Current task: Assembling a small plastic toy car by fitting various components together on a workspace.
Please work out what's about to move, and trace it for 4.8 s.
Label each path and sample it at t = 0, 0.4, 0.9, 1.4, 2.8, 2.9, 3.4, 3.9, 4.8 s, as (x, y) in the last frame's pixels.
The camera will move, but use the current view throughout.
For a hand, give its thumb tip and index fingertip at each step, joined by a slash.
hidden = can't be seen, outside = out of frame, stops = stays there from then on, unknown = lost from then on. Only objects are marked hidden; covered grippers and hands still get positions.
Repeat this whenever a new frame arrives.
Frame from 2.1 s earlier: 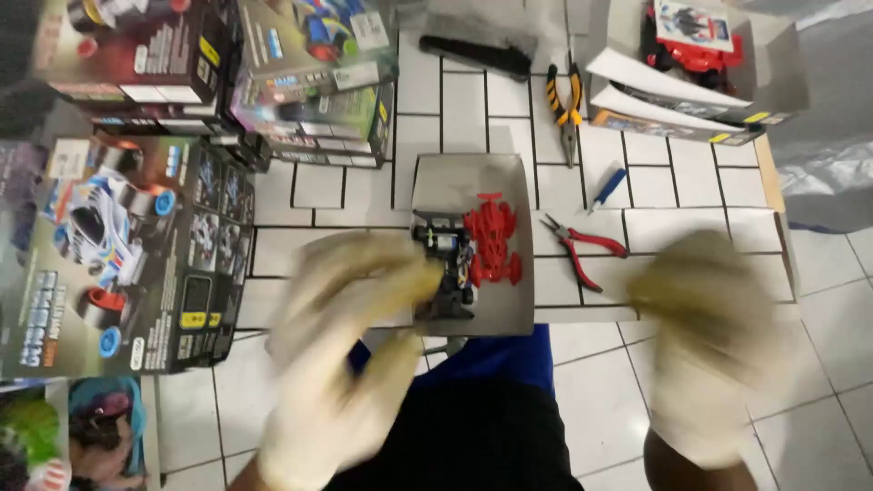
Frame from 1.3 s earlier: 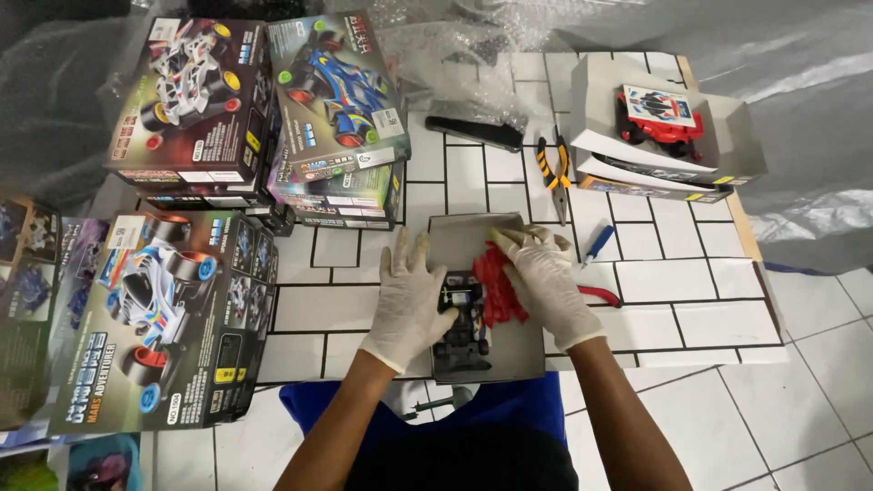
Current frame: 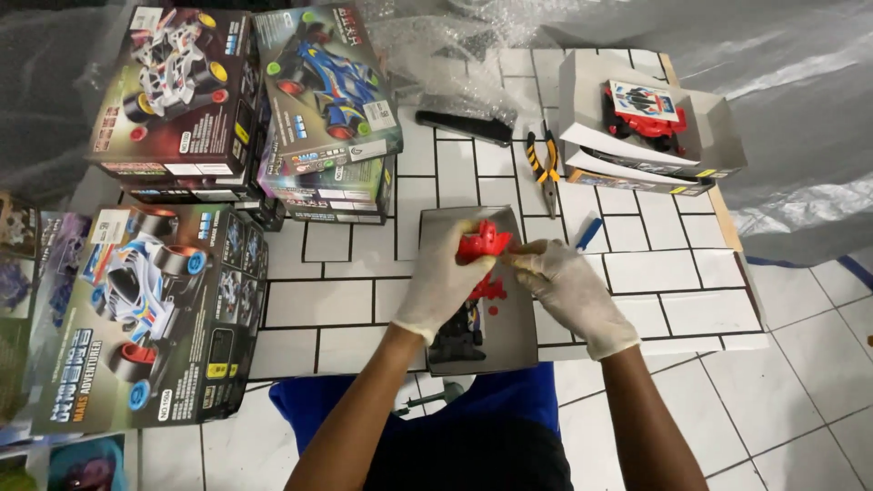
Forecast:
red toy car body shell: (483, 254) (498, 248) (501, 255) (484, 280) (484, 264) stops
black toy car chassis: (460, 330) (460, 330) (472, 324) (479, 324) (477, 334) (478, 337) (461, 316) (488, 307) (508, 315)
left hand: (500, 263)/(488, 230) (465, 264)/(461, 231) (468, 310)/(451, 272) (463, 303)/(449, 258) (478, 289)/(474, 283) (477, 289)/(472, 282) (462, 270)/(454, 275) (488, 285)/(477, 282) (466, 288)/(464, 275)
right hand: (511, 276)/(500, 264) (517, 285)/(516, 271) (510, 289)/(508, 274) (499, 284)/(491, 269) (483, 281)/(477, 273) (481, 280)/(476, 272) (493, 274)/(492, 262) (483, 284)/(484, 269) (491, 277)/(485, 277)

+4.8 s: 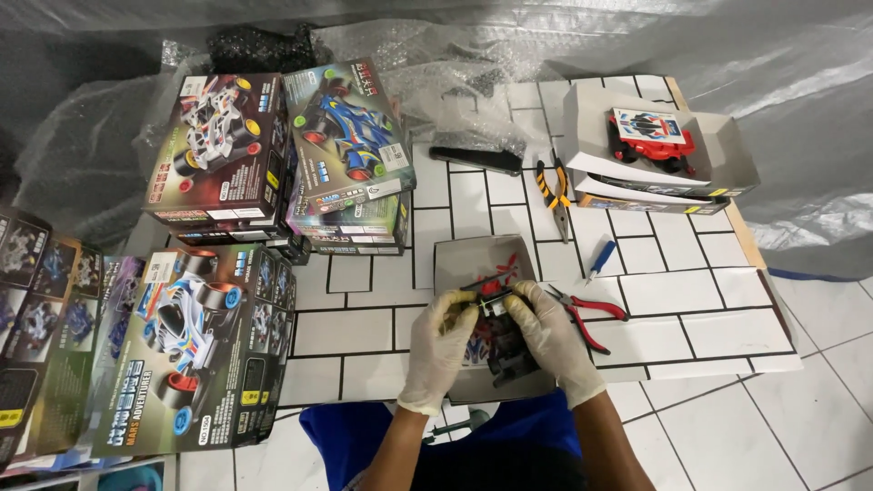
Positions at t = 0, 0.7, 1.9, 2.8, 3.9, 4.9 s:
left hand: (480, 311)/(477, 298) (454, 333)/(476, 313) (450, 316)/(469, 300) (453, 317)/(472, 300) (454, 322)/(462, 314) (462, 319)/(460, 316)
right hand: (505, 300)/(499, 300) (503, 305)/(495, 307) (498, 296)/(491, 289) (489, 302)/(490, 299) (480, 311)/(485, 304) (478, 313)/(481, 304)

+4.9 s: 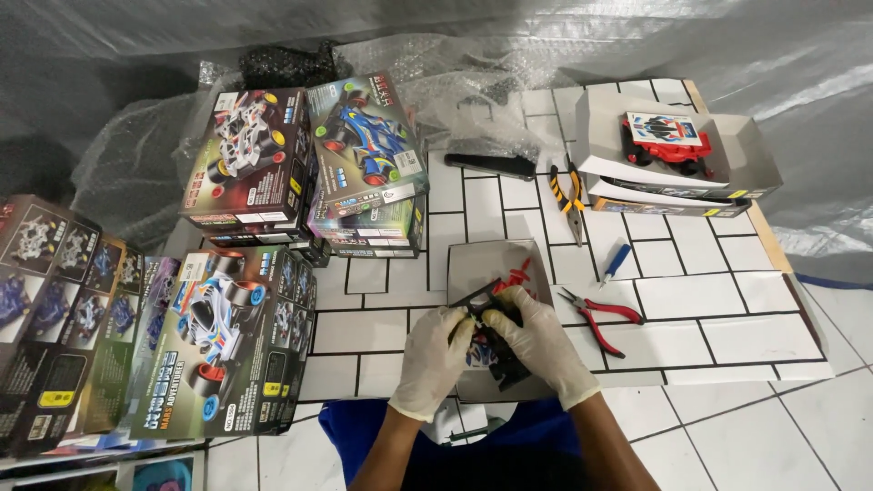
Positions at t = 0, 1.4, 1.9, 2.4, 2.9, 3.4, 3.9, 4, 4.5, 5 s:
black toy car chassis: (498, 338) (501, 327) (513, 328) (488, 300) stops
small black and silver motor part: hidden hidden (473, 335) (478, 331) (473, 346) (470, 352) (468, 355) (468, 356) (448, 342) (466, 350)
left hand: (470, 320)/(470, 318) (445, 330)/(453, 295) (490, 342)/(485, 313) (484, 338)/(479, 331) (483, 345)/(476, 342) (480, 352)/(473, 345) (481, 355)/(474, 351) (481, 353)/(472, 349) (453, 353)/(458, 327) (473, 361)/(472, 339)
right hand: (486, 314)/(490, 305) (501, 283)/(507, 285) (514, 310)/(501, 286) (489, 337)/(479, 323) (493, 345)/(487, 327) (490, 351)/(487, 335) (496, 355)/(489, 337) (495, 352)/(491, 338) (491, 347)/(484, 320) (486, 349)/(476, 345)

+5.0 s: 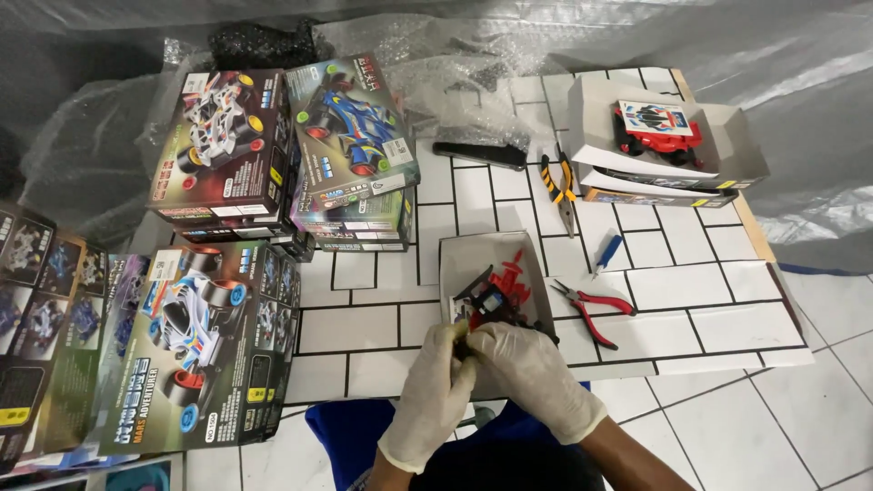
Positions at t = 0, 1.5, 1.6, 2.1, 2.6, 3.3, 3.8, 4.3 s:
small black and silver motor part: (462, 349) (496, 324) (504, 322) (488, 327) (490, 324) (450, 341) (446, 346) hidden
left hand: (469, 360)/(468, 338) (482, 313)/(477, 309) (475, 314)/(482, 309) (474, 328)/(474, 323) (480, 328)/(480, 328) (461, 335)/(455, 326) (460, 339)/(451, 325) (459, 345)/(463, 343)
right hand: (482, 347)/(472, 343) (476, 324)/(480, 304) (489, 322)/(484, 301) (482, 330)/(488, 316) (484, 331)/(491, 318) (496, 344)/(490, 317) (489, 324)/(502, 284) (503, 313)/(503, 296)

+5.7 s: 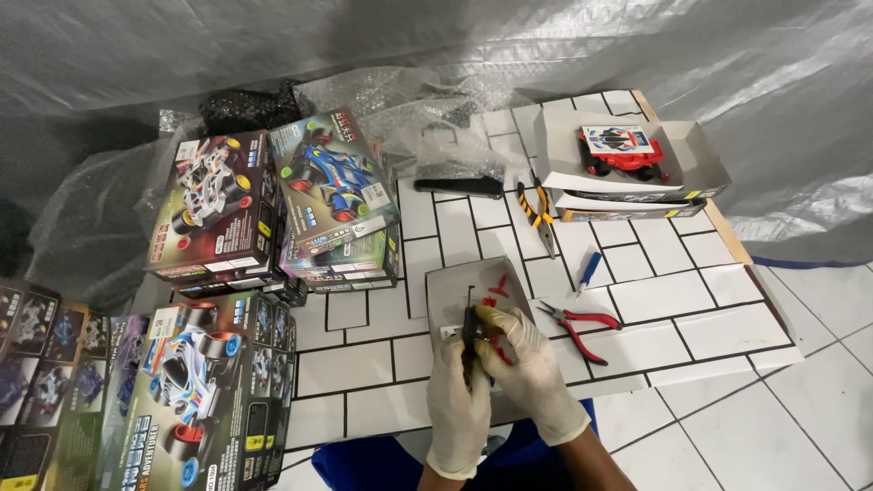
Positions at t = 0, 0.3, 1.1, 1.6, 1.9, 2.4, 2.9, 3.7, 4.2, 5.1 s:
black toy car chassis: (473, 345) (476, 344) (475, 331) (475, 349) (474, 351) (474, 357) (473, 361) (473, 366) stops
small black and silver motor part: hidden hidden (550, 332) (509, 336) hidden hidden hidden hidden hidden hidden
left hand: (473, 361)/(470, 337) (475, 353)/(467, 339) (469, 338)/(468, 327) (466, 343)/(465, 317) (477, 353)/(476, 322) (474, 354)/(465, 311) (473, 358)/(470, 326) (469, 357)/(471, 327) (471, 357)/(467, 325) (474, 365)/(466, 337)
right hand: (479, 342)/(480, 312) (498, 331)/(482, 319) (568, 314)/(548, 308) (494, 340)/(495, 319) (486, 346)/(493, 327) (488, 344)/(482, 327) (485, 351)/(479, 334) (493, 333)/(495, 330) (489, 351)/(482, 339) (482, 362)/(479, 359)

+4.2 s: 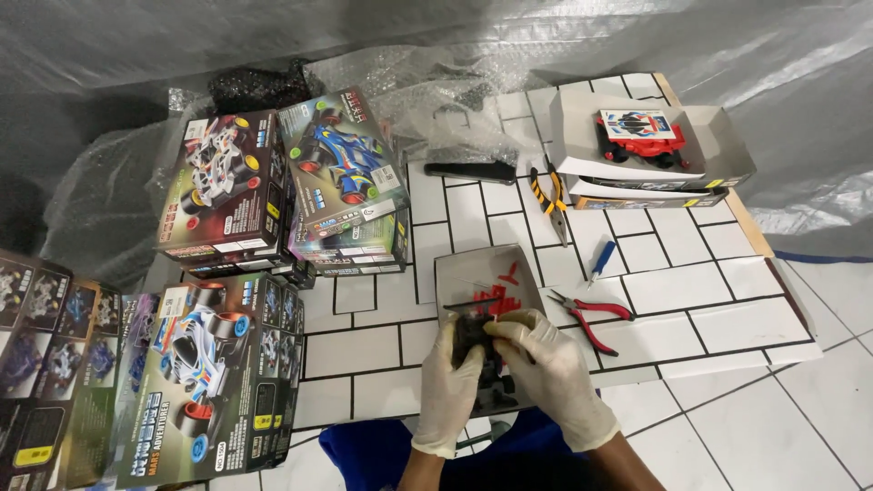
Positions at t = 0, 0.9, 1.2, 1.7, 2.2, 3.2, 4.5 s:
black toy car chassis: (480, 355) (476, 355) (475, 354) (479, 352) (501, 334) (484, 330) (472, 324)
left hand: (479, 345)/(476, 313) (481, 353)/(474, 325) (477, 345)/(474, 311) (475, 339)/(465, 306) (480, 307)/(501, 273) (482, 323)/(462, 280) (505, 361)/(496, 337)
right hand: (497, 340)/(491, 327) (489, 350)/(487, 347) (491, 333)/(479, 335) (493, 313)/(483, 302) (510, 323)/(513, 317) (504, 348)/(498, 303) (510, 347)/(505, 341)

